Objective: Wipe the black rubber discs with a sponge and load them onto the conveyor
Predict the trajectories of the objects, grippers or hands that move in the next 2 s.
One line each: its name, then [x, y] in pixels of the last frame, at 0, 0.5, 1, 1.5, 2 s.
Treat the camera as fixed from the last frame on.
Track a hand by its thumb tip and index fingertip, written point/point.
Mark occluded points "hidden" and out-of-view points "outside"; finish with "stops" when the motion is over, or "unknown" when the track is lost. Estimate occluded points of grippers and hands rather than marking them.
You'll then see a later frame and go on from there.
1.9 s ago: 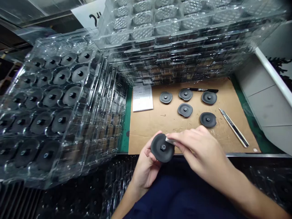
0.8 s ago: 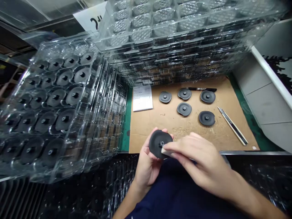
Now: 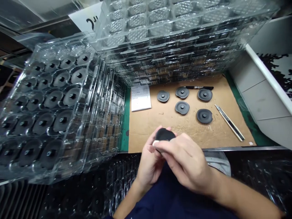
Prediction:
black rubber disc: [165, 139] [168, 145] [166, 152] [157, 147] [165, 144]
cream wedge sponge: [156, 144] [174, 137] [155, 134] [159, 128] [159, 128]
left hand: [162, 149]/[160, 130] [162, 160]/[162, 130] [165, 150]/[166, 137] [142, 144]/[162, 137] [172, 156]/[148, 130]
right hand: [169, 154]/[157, 145] [183, 144]/[171, 136] [164, 136]/[154, 134] [174, 134]/[167, 132] [186, 138]/[181, 134]

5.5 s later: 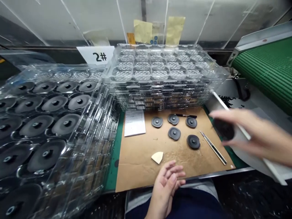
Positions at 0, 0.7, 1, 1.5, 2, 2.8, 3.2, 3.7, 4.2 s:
cream wedge sponge: [158, 158] [156, 159] [157, 152] [143, 149] [147, 144] [139, 148] [149, 146] [161, 147] [156, 158]
black rubber disc: [224, 128] [139, 164] [140, 154] [140, 154] [141, 153] [139, 155] [142, 153] [146, 154] [155, 156]
left hand: [176, 175]/[175, 163] [132, 170]/[134, 156] [137, 159]/[134, 151] [141, 158]/[135, 150] [140, 158]/[136, 150] [140, 158]/[135, 148] [140, 157]/[136, 148] [144, 158]/[143, 148] [158, 161]/[153, 149]
right hand: [211, 152]/[201, 129] [159, 165]/[154, 155] [157, 151]/[155, 148] [147, 153]/[144, 153] [149, 148]/[146, 148] [145, 149]/[141, 149] [150, 147]/[146, 147] [161, 150]/[157, 148] [161, 160]/[153, 159]

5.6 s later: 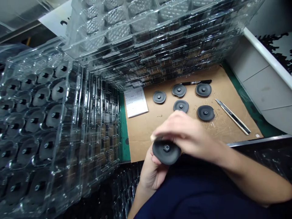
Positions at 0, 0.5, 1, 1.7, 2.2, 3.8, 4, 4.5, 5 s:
cream wedge sponge: [154, 137] [181, 135] [185, 128] [172, 143] [167, 135] [148, 168] [176, 135] [177, 143] [162, 173]
black rubber disc: hidden [163, 145] [165, 142] [164, 148] [167, 156] hidden [161, 161] [165, 153] [159, 158]
right hand: [168, 137]/[156, 139] [179, 142]/[174, 133] [186, 128]/[179, 123] [178, 147]/[168, 143] [171, 144]/[157, 150] [161, 175]/[149, 170] [179, 136]/[171, 133] [182, 149]/[172, 136] [174, 178]/[157, 174]

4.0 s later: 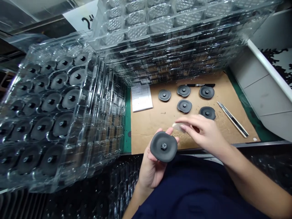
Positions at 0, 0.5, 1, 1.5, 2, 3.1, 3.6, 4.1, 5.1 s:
cream wedge sponge: [178, 127] [181, 129] [165, 153] [186, 131] [193, 133] [195, 151] [197, 146] [176, 143] [191, 153]
black rubber disc: [164, 147] [168, 141] [163, 143] [169, 148] [169, 146] [165, 146] [168, 147] [166, 146] [164, 155]
left hand: [152, 154]/[161, 131] [160, 147]/[162, 130] [164, 151]/[158, 129] [156, 150]/[167, 131] [158, 149]/[166, 132] [155, 155]/[160, 132] [157, 154]/[164, 132] [164, 154]/[158, 132] [158, 172]/[155, 139]
right hand: [181, 128]/[174, 125] [185, 135]/[177, 123] [176, 160]/[162, 154] [188, 129]/[181, 125] [194, 134]/[188, 127] [195, 148]/[187, 144] [199, 145]/[193, 136] [190, 156]/[180, 146] [191, 152]/[184, 145]

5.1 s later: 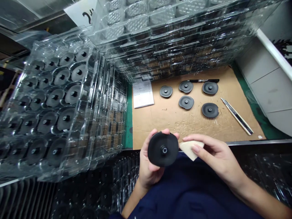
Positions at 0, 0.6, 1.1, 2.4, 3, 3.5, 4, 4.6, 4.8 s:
cream wedge sponge: [191, 149] [188, 147] [180, 132] [176, 117] [160, 149] [176, 121] [172, 120] [176, 141] [180, 123]
black rubber disc: [163, 150] [162, 139] [164, 135] [167, 147] [164, 143] [162, 140] [164, 134] [161, 137] [161, 138]
left hand: [156, 166]/[155, 134] [151, 145]/[157, 127] [156, 139]/[160, 125] [155, 149]/[165, 131] unknown
right hand: [191, 148]/[184, 141] [188, 146]/[181, 139] [181, 136]/[173, 127] [178, 118]/[171, 115] [184, 151]/[167, 147] [179, 121]/[171, 119] [175, 126]/[167, 113] [181, 139]/[172, 136] [181, 121]/[174, 117]

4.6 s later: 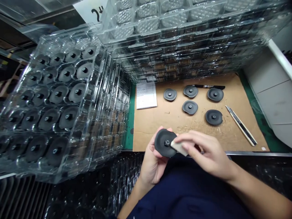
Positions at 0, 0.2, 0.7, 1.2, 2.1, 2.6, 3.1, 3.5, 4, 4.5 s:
cream wedge sponge: [179, 147] [183, 129] [168, 131] stops
black rubber disc: [166, 143] [165, 145] [165, 145] [165, 143] [146, 177] outside outside hidden hidden hidden
left hand: [165, 150]/[161, 130] [153, 149]/[161, 130] [152, 146]/[164, 130] [172, 154]/[154, 131] [142, 171]/[146, 174] outside outside [141, 178]/[146, 170] [153, 139]/[157, 132] [152, 137]/[156, 134]
right hand: [186, 147]/[176, 143] [185, 127]/[178, 122] [183, 131]/[177, 125] [185, 136]/[180, 130] [176, 154]/[178, 155] unknown

